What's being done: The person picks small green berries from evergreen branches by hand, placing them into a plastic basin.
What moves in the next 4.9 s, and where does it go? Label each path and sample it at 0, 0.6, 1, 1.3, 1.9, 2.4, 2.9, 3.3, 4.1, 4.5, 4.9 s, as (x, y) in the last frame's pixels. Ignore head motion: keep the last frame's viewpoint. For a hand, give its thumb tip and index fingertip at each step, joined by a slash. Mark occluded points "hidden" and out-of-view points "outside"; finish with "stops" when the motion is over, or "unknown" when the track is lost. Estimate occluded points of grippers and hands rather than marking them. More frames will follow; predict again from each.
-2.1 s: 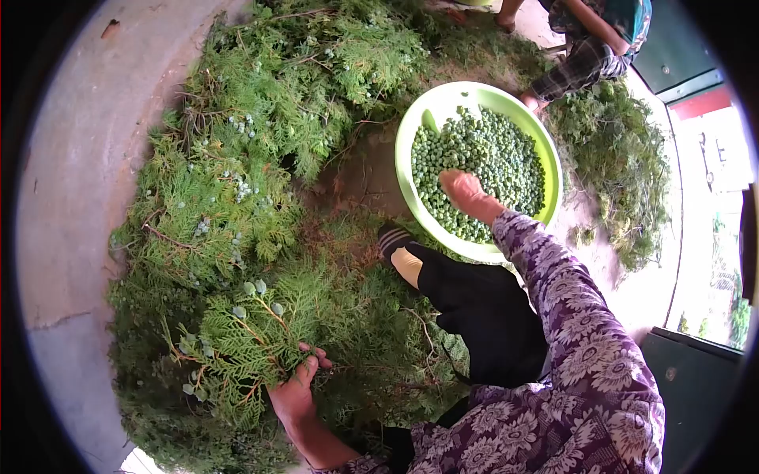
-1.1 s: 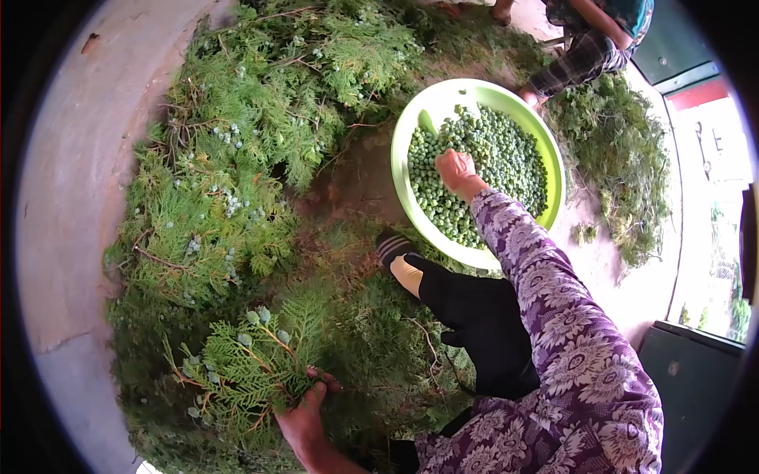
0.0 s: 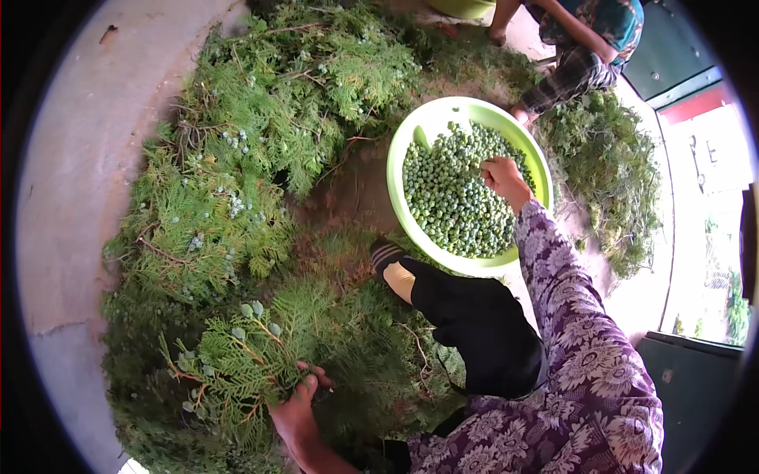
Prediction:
evergreen branch with berries: (255, 365) (240, 388) (223, 408) (233, 403) (226, 406) (225, 407) (224, 407) (224, 405) (229, 401) (224, 398) (220, 394)
small evergreen sprig: (477, 169) (326, 279) (242, 383) (252, 377) (246, 381) (245, 377) (233, 374) (235, 375) (259, 258) hidden hidden
left hand: (311, 380)/(295, 367) (291, 387)/(267, 369) (238, 400)/(239, 374) (259, 387)/(250, 371) (243, 388)/(251, 374) (249, 390)/(253, 377) (252, 389)/(258, 373) (256, 388)/(263, 377) (250, 385)/(251, 374) (235, 376)/(245, 365) (230, 381)/(243, 362)
right hand: (481, 162)/(483, 166) (332, 254)/(325, 247) (241, 377)/(238, 367) (245, 378)/(247, 375) (243, 377)/(244, 373) (237, 370)/(238, 366) (226, 367)/(231, 365) (229, 370)/(231, 365) (259, 266)/(265, 256) (223, 353)/(236, 362) (232, 338)/(243, 353)

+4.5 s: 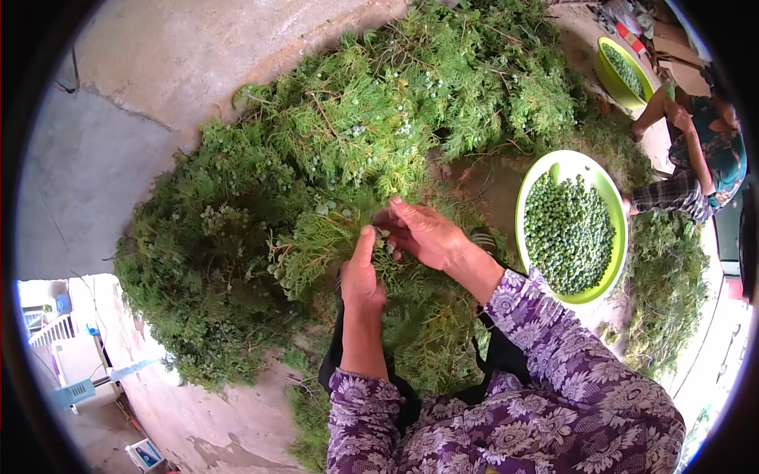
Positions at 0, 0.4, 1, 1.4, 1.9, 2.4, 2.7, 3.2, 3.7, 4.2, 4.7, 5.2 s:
evergreen branch with berries: (336, 243) (333, 239) (326, 244) (263, 265) (258, 270) (248, 276) (256, 273) (261, 261) (284, 257) (320, 242) (359, 226) (370, 219)
left hand: (371, 229)/(382, 228) (360, 231)/(377, 226) (359, 236)/(366, 234) (273, 255)/(283, 250) (266, 258)/(277, 249) (247, 277)/(253, 271) (247, 279)/(251, 276) (269, 266)/(268, 266) (313, 252)/(322, 243) (366, 238)/(371, 235) (401, 236)/(410, 255) (423, 239)/(414, 230)
right hand: (396, 198)/(381, 219) (396, 198)/(384, 219) (392, 199)/(384, 213) (524, 146)/(517, 144) (514, 190)/(520, 176) (413, 226)/(415, 215) (406, 221)/(409, 211) (427, 229)/(428, 229) (541, 190)/(545, 184) (362, 226)/(361, 208) (442, 148)/(438, 150) (409, 194)/(409, 185)

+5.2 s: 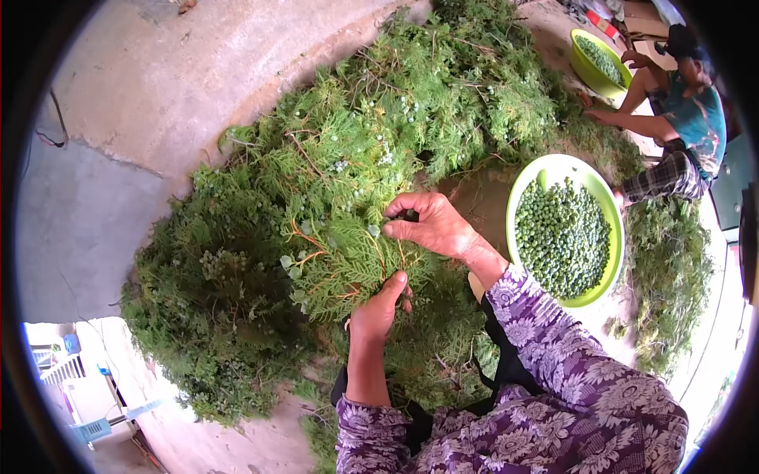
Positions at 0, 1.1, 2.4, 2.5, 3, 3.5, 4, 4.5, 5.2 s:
evergreen branch with berries: (353, 261) (353, 270) (298, 289) (298, 285) (273, 286) (303, 267) (324, 258) (329, 256) (335, 252)
left hand: (406, 274)/(397, 265) (404, 277)/(398, 271) (327, 267)/(329, 262) (324, 274)/(318, 263) (306, 285)/(306, 267) (329, 275)/(337, 271) (341, 268)/(356, 269) (339, 264)/(355, 275) (344, 265)/(365, 277)
right hand: (387, 233)/(387, 223) (375, 236)/(375, 235) (374, 289)/(358, 264) (374, 283)/(368, 263) (370, 327)/(355, 305) (375, 215)/(363, 208) (383, 230)/(366, 218) (404, 194)/(400, 206) (395, 236)/(377, 226)

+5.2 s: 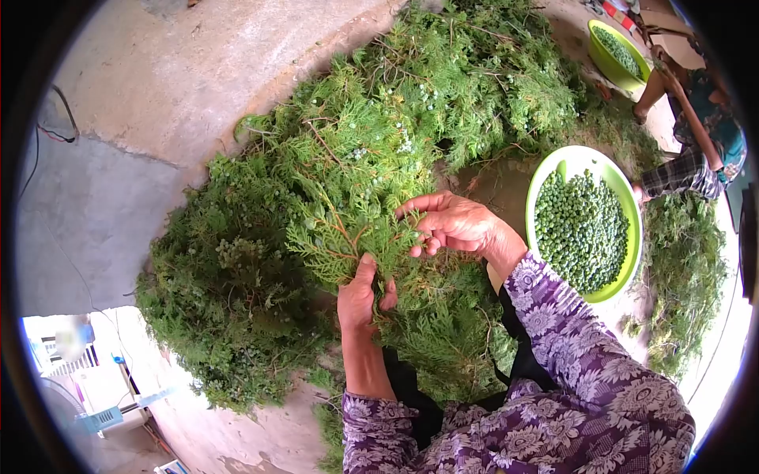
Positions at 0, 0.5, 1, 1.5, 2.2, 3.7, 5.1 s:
evergreen branch with berries: (353, 241) (353, 244) (343, 249) (361, 247) (372, 248) (366, 247) (455, 379)
handful of small green berries: hidden hidden (437, 191) (422, 218) (421, 226) hidden hidden
left hand: (362, 254)/(384, 266) (365, 253)/(376, 261) (353, 260)/(373, 274) (380, 264)/(374, 263) (391, 267)/(387, 259) (384, 259)/(384, 260) (461, 386)/(460, 363)
right hand: (415, 225)/(397, 214) (412, 226)/(395, 221) (431, 178)/(425, 187) (410, 193)/(407, 210) (411, 246)/(402, 241) (409, 232)/(393, 217) (674, 248)/(667, 235)

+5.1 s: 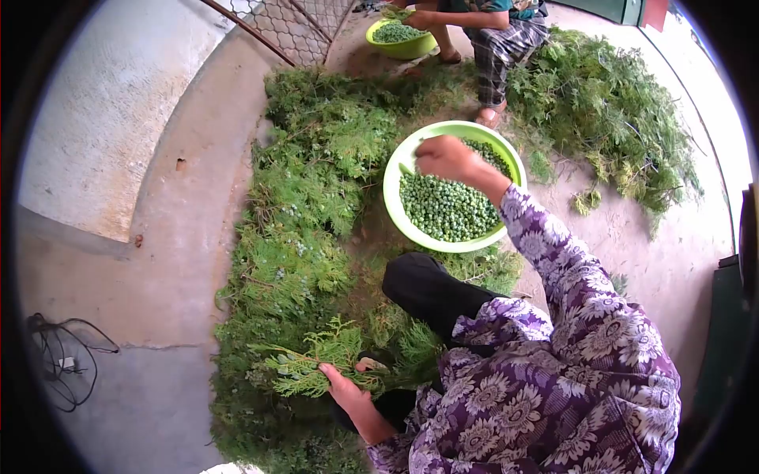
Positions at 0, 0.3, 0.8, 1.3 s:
evergreen branch with berries: (326, 361) (314, 366) (283, 360) (348, 369)
left hand: (323, 362)/(333, 352) (324, 369)/(317, 363) (298, 379)/(280, 367) (351, 373)/(330, 358)
right hand: (421, 162)/(417, 159) (425, 470)/(389, 454) (395, 435)/(346, 393) (345, 330)/(336, 334)

